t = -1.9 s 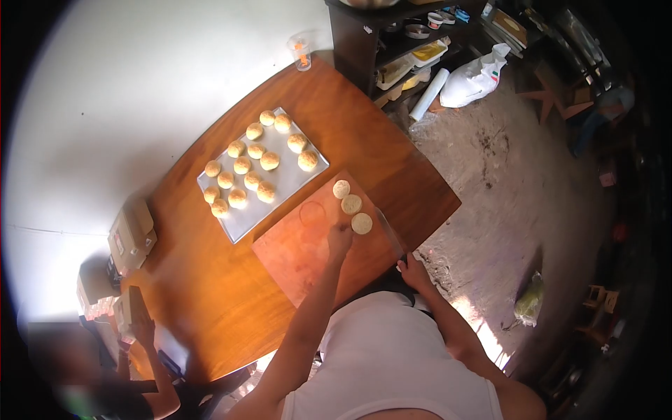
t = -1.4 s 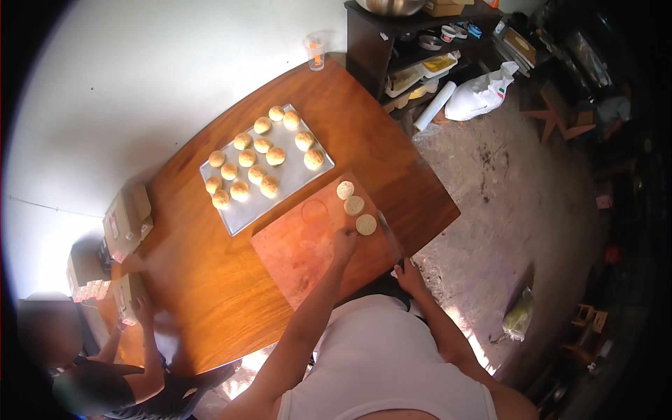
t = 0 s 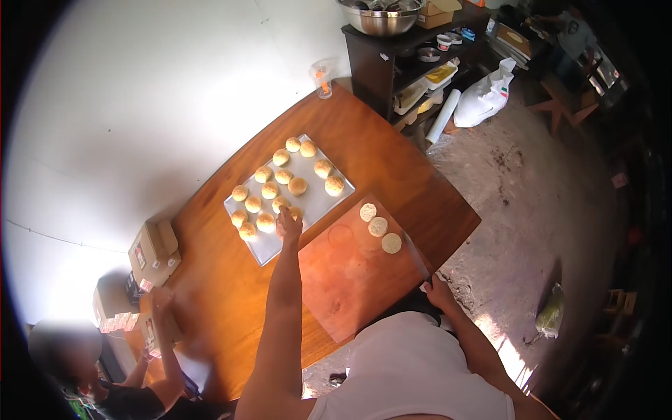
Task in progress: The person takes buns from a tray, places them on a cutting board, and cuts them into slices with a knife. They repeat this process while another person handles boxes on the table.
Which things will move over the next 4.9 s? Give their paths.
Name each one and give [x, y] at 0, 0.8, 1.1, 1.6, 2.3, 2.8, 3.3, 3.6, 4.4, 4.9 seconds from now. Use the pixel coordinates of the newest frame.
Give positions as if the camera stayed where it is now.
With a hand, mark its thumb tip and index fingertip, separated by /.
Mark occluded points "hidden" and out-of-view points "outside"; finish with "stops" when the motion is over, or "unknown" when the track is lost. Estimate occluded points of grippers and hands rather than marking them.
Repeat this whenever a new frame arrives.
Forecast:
knife with black handle: [418, 259] [387, 279] [374, 286] [374, 290] [372, 289] [367, 286] [348, 269] [363, 283] stops
golden bun: [293, 214] [352, 275] stops
left hand: [300, 217]/[287, 209] [355, 280]/[346, 266] [352, 279]/[344, 268] [349, 274]/[342, 270] stops
right hand: [425, 283]/[432, 278] [397, 295]/[404, 292] [389, 304]/[395, 302] [389, 307]/[395, 305] [387, 307]/[394, 305] [383, 303]/[389, 302] [359, 283]/[362, 278] [380, 300]/[383, 296] stops

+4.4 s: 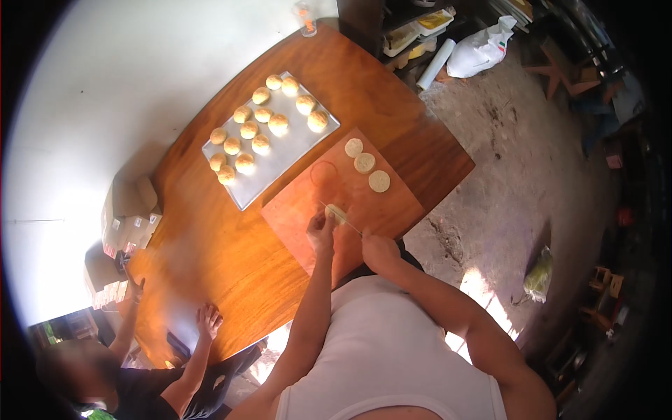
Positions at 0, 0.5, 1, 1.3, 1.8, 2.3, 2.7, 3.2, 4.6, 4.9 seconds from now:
knife with black handle: [348, 223] [351, 225] [342, 216] [347, 219] [350, 222] [372, 231] [394, 217] [400, 206] [367, 226] [372, 224]
golden bun: [335, 214] [335, 215] [335, 215] [335, 215] [337, 213] [332, 218] [330, 220] hidden [344, 218] [347, 220]
round bun slice: hidden hidden hidden hidden hidden [344, 201] [344, 201] [345, 199] [337, 164] [337, 164]
left hand: [331, 214]/[326, 210] [331, 213]/[327, 210] [331, 212]/[326, 210] [331, 213]/[327, 210] [329, 213]/[326, 210] [324, 220]/[315, 213] [327, 216]/[314, 203] [352, 208]/[340, 190] [339, 221]/[330, 209] [345, 226]/[347, 209]
right hand: [366, 241]/[370, 240] [371, 243]/[374, 240] [365, 235]/[366, 231] [362, 235]/[369, 235] [370, 241]/[376, 239] [391, 247]/[397, 243] [412, 245]/[419, 242] [416, 236]/[421, 231] [384, 243]/[392, 240] [387, 243]/[394, 240]

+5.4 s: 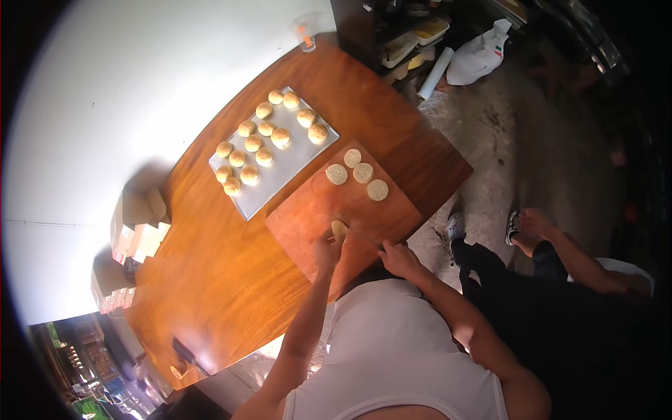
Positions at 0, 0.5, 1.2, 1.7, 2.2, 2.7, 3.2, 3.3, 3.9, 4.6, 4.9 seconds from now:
knife with black handle: [363, 237] [354, 236] [353, 237] [352, 236] [352, 236] [351, 236] [341, 230] [337, 226] [353, 239] [349, 233] [344, 229]
left hand: [343, 231]/[338, 227] [329, 230]/[328, 227] [334, 226]/[328, 221] stops
right hand: [380, 252]/[388, 249] [370, 251]/[376, 248] [369, 256]/[376, 251] [368, 256]/[376, 249] [369, 254]/[376, 251] [368, 254]/[375, 251] [357, 246]/[364, 243] [349, 240]/[356, 236] [366, 253]/[373, 250] [365, 246]/[371, 244] [362, 242]/[367, 239]

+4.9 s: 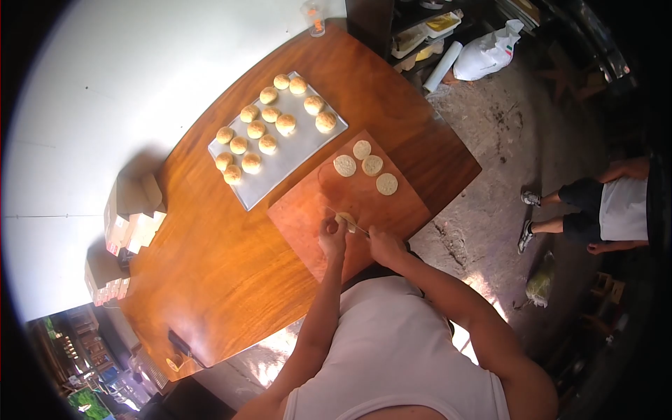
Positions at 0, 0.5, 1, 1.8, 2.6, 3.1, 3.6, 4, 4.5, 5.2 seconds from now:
knife with black handle: [352, 224] [346, 219] [360, 228] [379, 242] [394, 226] [404, 217] [404, 216] [406, 215] [414, 212] [410, 196]
golden bun: [345, 222] [346, 222] [345, 223] [342, 225] [326, 223] [360, 187] stops
round bun slice: hidden hidden hidden [353, 214] [353, 214] [353, 214] [353, 214] [364, 214] [376, 203] [376, 203]
left hand: [342, 220]/[335, 216] [342, 221]/[335, 217] [341, 223]/[335, 219] [340, 223]/[333, 218] [328, 223]/[319, 217] [362, 188]/[353, 182] [351, 191]/[343, 186] [367, 218]/[359, 215] [373, 201]/[365, 201] [328, 125]/[319, 113]
right hand: [370, 238]/[375, 235] [365, 233]/[371, 231] [376, 245]/[383, 243] [398, 259]/[405, 256] [414, 251]/[420, 247] [420, 244]/[425, 240] [419, 242]/[425, 240] [420, 240]/[424, 236] [424, 240]/[431, 241] [422, 225]/[427, 223]

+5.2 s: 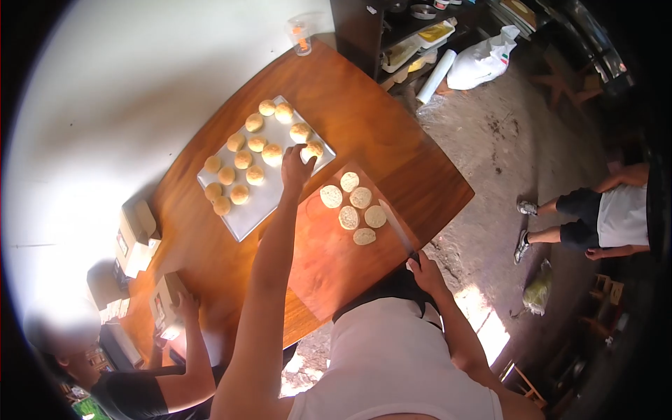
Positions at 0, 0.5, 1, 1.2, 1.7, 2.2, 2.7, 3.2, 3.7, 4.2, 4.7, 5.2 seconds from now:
knife with black handle: [399, 229] [408, 228] [353, 255] [350, 268] [359, 264] [360, 271] [348, 262] [343, 258] [336, 251] [358, 269] [349, 260] [349, 259]
golden bun: [312, 152] [311, 148] [327, 258] [331, 261] [341, 253] stops
left hand: [314, 158]/[305, 145] [318, 155]/[311, 140] [328, 261]/[319, 249] [334, 265]/[322, 254] [338, 256]/[332, 247] stops
right hand: [411, 258]/[416, 255] [416, 256]/[422, 255] [374, 277]/[381, 274] [368, 285]/[377, 281] [374, 285]/[382, 283] [374, 290]/[382, 289] [363, 278]/[369, 276] [363, 277]/[368, 274] [357, 269]/[360, 266] [379, 287]/[384, 286] [370, 276]/[373, 273] [368, 274]/[374, 270]

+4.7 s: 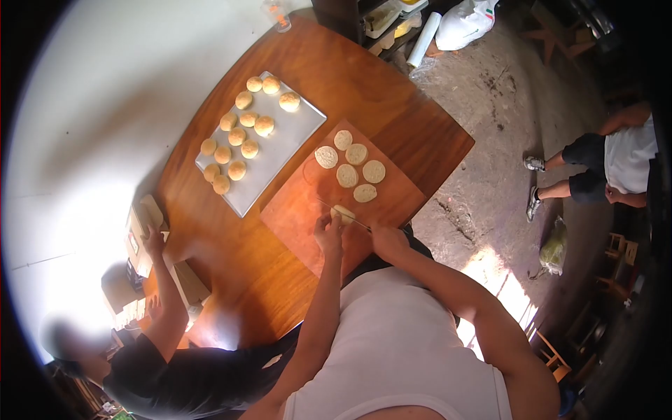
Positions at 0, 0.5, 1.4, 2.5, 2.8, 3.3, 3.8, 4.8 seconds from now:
knife with black handle: [352, 218] [352, 219] [375, 232] [361, 228] [358, 227] [359, 228] [358, 229] [345, 218]
golden bun: [342, 215] [343, 215] [333, 225] [333, 221] [333, 220] [334, 219] stops
left hand: [337, 214]/[334, 213] [337, 215]/[333, 213] [328, 226]/[322, 219] [334, 219]/[330, 216] [332, 217]/[329, 214] [328, 216]/[329, 215] [332, 216]/[321, 207] [336, 214]/[327, 209]
right hand: [375, 233]/[378, 230] [373, 232]/[380, 228] [395, 249]/[403, 244] [377, 246]/[386, 242] [375, 246]/[384, 243] [373, 247]/[382, 244] [373, 248]/[381, 245] [358, 232]/[365, 228]

